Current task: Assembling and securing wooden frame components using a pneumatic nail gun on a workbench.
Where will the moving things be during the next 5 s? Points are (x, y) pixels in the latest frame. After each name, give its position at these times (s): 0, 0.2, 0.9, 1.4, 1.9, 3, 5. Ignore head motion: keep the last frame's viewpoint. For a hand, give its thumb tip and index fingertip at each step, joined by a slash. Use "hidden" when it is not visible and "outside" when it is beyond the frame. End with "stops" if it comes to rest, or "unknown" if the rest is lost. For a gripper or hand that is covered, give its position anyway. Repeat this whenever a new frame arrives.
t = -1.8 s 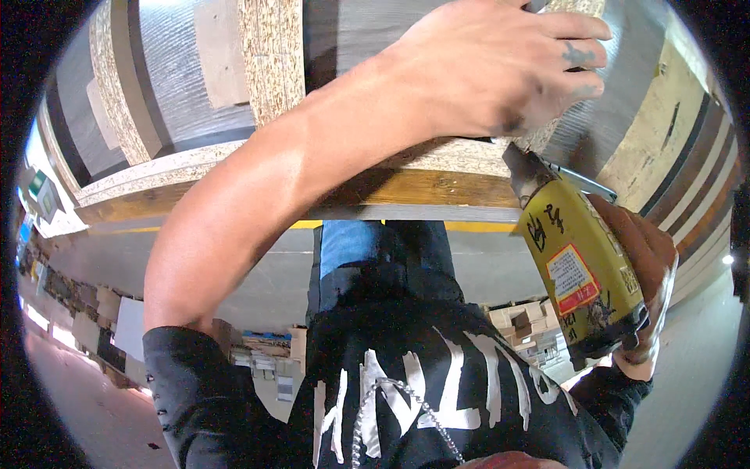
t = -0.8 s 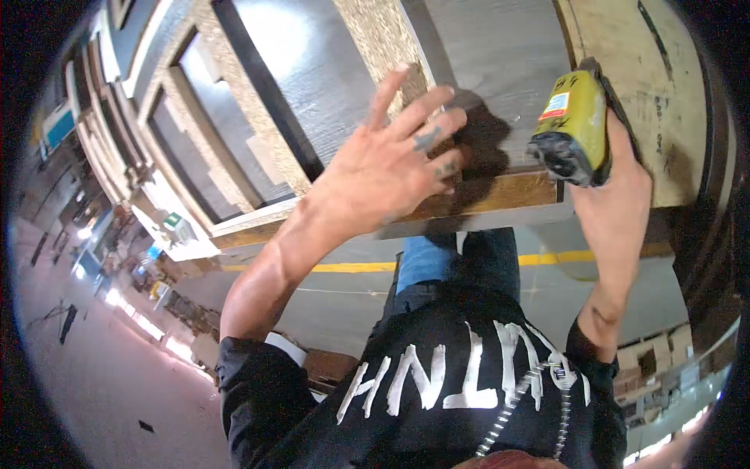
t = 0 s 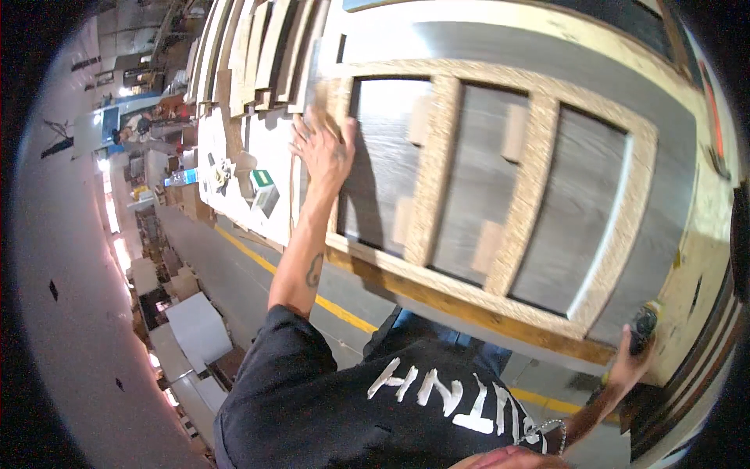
yellow pneumatic nail gun: (642, 325) (655, 323) (662, 286) (664, 274) hidden (662, 276) (662, 276)
particleboard ladder frame: (478, 188) (478, 188) (478, 188) (478, 188) (478, 188) (484, 163) (489, 182)
left hand: (357, 122)/(316, 107) (363, 130)/(324, 118) (367, 169)/(330, 145) (366, 182)/(329, 155) (409, 255)/(406, 241) (451, 84)/(461, 58) (445, 203)/(418, 197)
right hand: (631, 328)/(651, 324) (644, 323)/(655, 326) (646, 277)/(662, 296) (646, 281)/(669, 288) (644, 224)/(661, 233) (636, 226)/(644, 236) (625, 219)/(646, 231)

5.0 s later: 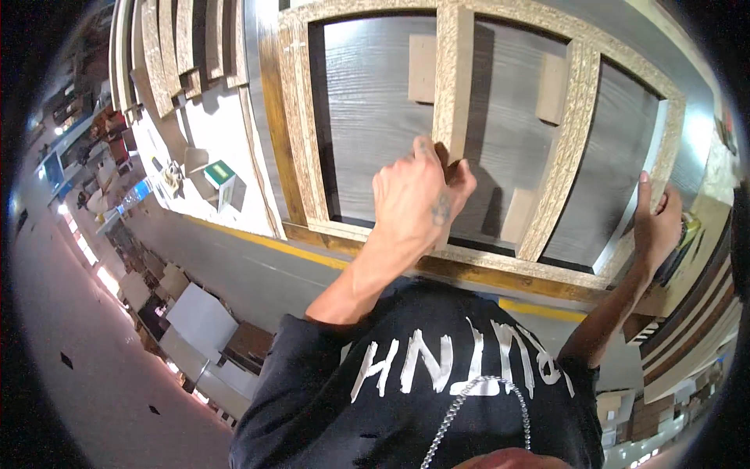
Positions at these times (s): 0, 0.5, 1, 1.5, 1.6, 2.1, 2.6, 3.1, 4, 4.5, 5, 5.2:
particleboard ladder frame: (510, 138) (515, 133) (520, 135) (518, 138) (519, 138) (515, 142) (515, 138) (574, 157) (563, 156) (521, 135) (521, 142) (518, 144)
left hand: (460, 168)/(425, 164) (462, 161)/(431, 118) (481, 150)/(454, 92) (471, 147)/(467, 88) (469, 149)/(466, 91) (479, 152)/(434, 78) (478, 152)/(440, 85) (493, 150)/(453, 81) (446, 68)/(384, 10) (496, 94)/outside (483, 116)/(439, 41) (481, 126)/(434, 45)
right hand: (645, 176)/(660, 185) (644, 178)/(662, 181) (649, 177)/(665, 187) (647, 176)/(665, 186) (647, 177)/(665, 187) (644, 178)/(669, 177) (559, 158)/(585, 154) (672, 182)/(689, 188) (668, 171)/(679, 191) (650, 168)/(668, 183) stops

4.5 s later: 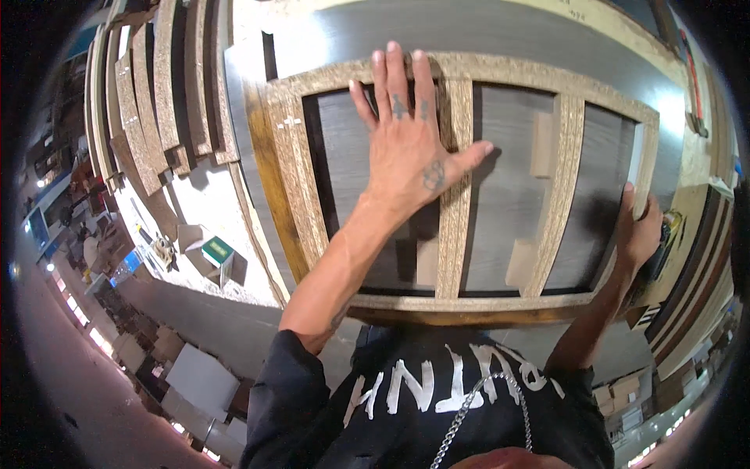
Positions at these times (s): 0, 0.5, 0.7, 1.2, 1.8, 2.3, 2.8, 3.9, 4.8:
particleboard ladder frame: (510, 185) (505, 196) (506, 199) (508, 191) (505, 190) (504, 192) (504, 209) (483, 188) (477, 196)
left hand: (486, 154)/(419, 55) (475, 177)/(432, 109) (473, 185)/(428, 116) (469, 183)/(433, 114) (423, 94)/(414, 37) (411, 74)/(418, 44) (390, 62)/(400, 34) (364, 39)/(362, 10) (373, 37)/(377, 11)
right hand: (628, 183)/(646, 189) (628, 181)/(652, 186) (629, 184)/(651, 188) (632, 199)/(646, 192) (626, 201)/(646, 192) (634, 207)/(648, 197) (614, 231)/(637, 217) (597, 299)/(620, 284) (590, 305)/(604, 282)

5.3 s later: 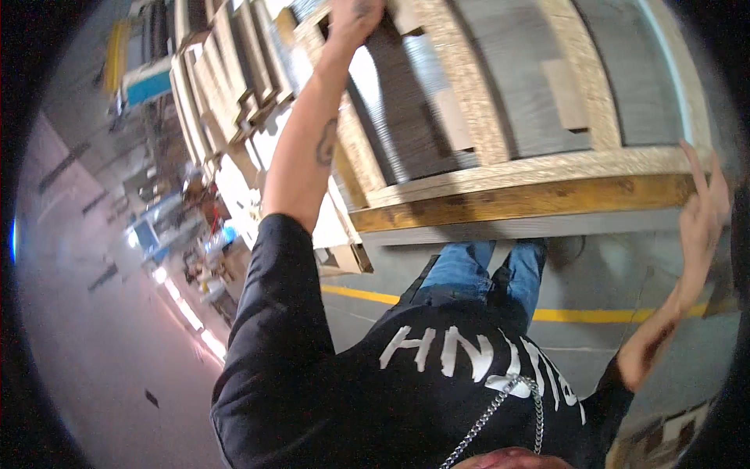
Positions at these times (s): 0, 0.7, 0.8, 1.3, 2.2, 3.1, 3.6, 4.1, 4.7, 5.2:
particleboard ladder frame: (510, 64) (511, 37) (507, 34) (518, 32) (479, 18) stops
right hand: (702, 191)/(684, 139) (716, 185)/(709, 165) (717, 183)/(710, 166) (722, 192)/(715, 172) unknown

